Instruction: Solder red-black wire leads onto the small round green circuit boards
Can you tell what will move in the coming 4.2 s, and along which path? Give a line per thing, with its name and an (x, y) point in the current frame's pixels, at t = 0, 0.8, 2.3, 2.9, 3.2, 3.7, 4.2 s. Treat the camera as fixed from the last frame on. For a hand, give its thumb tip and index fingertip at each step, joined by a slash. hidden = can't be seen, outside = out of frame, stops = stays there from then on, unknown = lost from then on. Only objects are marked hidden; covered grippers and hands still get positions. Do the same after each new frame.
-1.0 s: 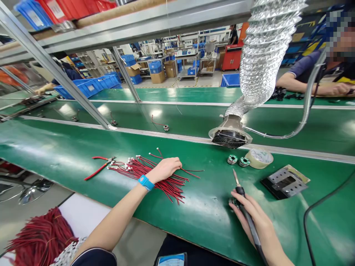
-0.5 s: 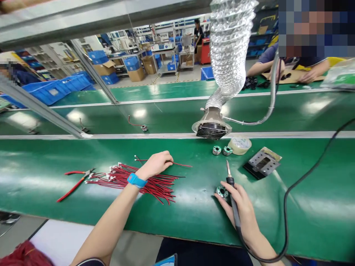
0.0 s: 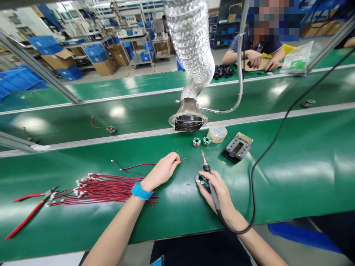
soldering iron: (212, 188) (211, 189) (245, 216) stops
round green circuit board: (201, 180) (209, 176) (205, 177) (205, 177) (206, 177) (207, 177) (209, 177)
red-black wire lead: (151, 164) (159, 174) (171, 174) (172, 174) (173, 172) (175, 172) (177, 172)
left hand: (180, 161)/(180, 164) (190, 171)/(190, 175) (198, 180)/(196, 184) stops
right hand: (201, 183)/(199, 173) (199, 186)/(198, 171) (226, 199)/(218, 196) (229, 200)/(221, 195) (228, 199)/(221, 194) (225, 196)/(218, 192) (229, 197)/(220, 192)

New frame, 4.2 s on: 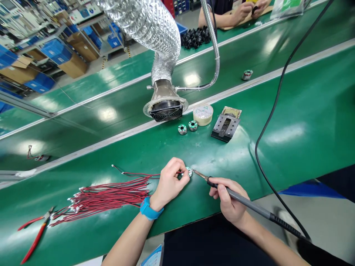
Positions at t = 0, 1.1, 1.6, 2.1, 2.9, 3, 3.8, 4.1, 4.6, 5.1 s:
soldering iron: (237, 197) (238, 95) (242, 99) (247, 104) (200, 178) (199, 177) (236, 191) (235, 190) (239, 187) (234, 183)
round green circuit board: (189, 172) hidden hidden (82, 139) stops
round green circuit board: hidden (218, 72) (221, 86) (224, 102) (157, 201) (157, 198) (174, 188) (177, 185) (181, 182) (185, 175)
red-black wire lead: (151, 175) hidden (75, 122) (70, 133) stops
red-black wire lead: (134, 176) (134, 176) (134, 176) (118, 175) (134, 178) (133, 178) (143, 180) (144, 180) (146, 179) (149, 176)
left hand: (187, 170)/(186, 175) (139, 139)/(138, 139) (133, 127)/(133, 120) (156, 168)/(154, 172) (180, 168)/(181, 172) (181, 169)/(180, 173) (185, 170)/(185, 174) stops
right hand: (219, 183)/(209, 180) (224, 88)/(226, 82) unknown

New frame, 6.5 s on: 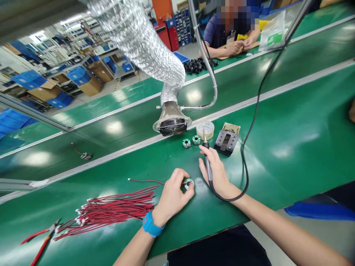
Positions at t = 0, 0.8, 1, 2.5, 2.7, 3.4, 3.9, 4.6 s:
soldering iron: (208, 164) (201, 149) (200, 148) (201, 187) (201, 189) (199, 191) (243, 204) (241, 201)
round green circuit board: (189, 184) (114, 160) (103, 156) stops
round green circuit board: (196, 140) (196, 144) (195, 144) (191, 185) (190, 185) (190, 188) (193, 187) (193, 186)
red-black wire lead: (156, 182) (106, 139) (92, 150) stops
red-black wire lead: hidden hidden hidden (137, 204) (138, 201) (143, 201) (156, 198) (159, 195)
left hand: (192, 185)/(191, 181) (140, 144)/(141, 137) (152, 165)/(152, 164) (183, 178)/(184, 182) (183, 178)/(183, 182) (187, 182)/(188, 187) (192, 186)/(192, 191) (192, 185)/(192, 190)
right hand: (202, 160)/(200, 147) (193, 148)/(195, 135) (193, 148)/(194, 135) (187, 188)/(189, 169) (190, 188)/(189, 171) (188, 190)/(189, 171) (225, 192)/(214, 192) (223, 190)/(212, 192)

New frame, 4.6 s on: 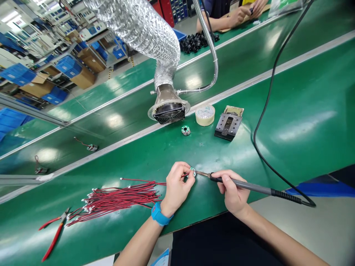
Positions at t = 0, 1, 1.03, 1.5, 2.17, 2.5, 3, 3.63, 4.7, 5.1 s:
soldering iron: (242, 184) (243, 183) (243, 182) (234, 180) (199, 136) (193, 133) (197, 135) (209, 169) (247, 184) (247, 185)
round green circuit board: (192, 173) (194, 170) (194, 170) (191, 175) (112, 252) (109, 184) (108, 140) stops
round green circuit board: (185, 130) (185, 130) (185, 130) (185, 130) (185, 130) (184, 132) (189, 136) (197, 164) (196, 169) (196, 169)
red-black wire lead: (155, 183) (159, 181) (158, 180) (152, 187) outside (69, 161) (92, 142) stops
red-black wire lead: hidden hidden hidden (138, 178) (138, 178) (138, 178) (138, 178) (150, 182) (160, 182) (161, 181)
left hand: (192, 172)/(192, 177) (191, 171)/(190, 177) (191, 171)/(190, 177) (189, 171)/(189, 177) (188, 194)/(175, 178) (152, 142)/(148, 138) (160, 145)/(158, 141) (187, 171)/(187, 172) (195, 168)/(196, 172) (195, 168)/(196, 172)
right hand: (223, 174)/(212, 177) (224, 172)/(213, 174) (224, 172)/(213, 174) (221, 169)/(212, 167) (184, 139)/(196, 117) (181, 134)/(192, 114) (187, 137)/(193, 120) (197, 170)/(198, 152) (226, 173)/(216, 175) (226, 174)/(216, 175)

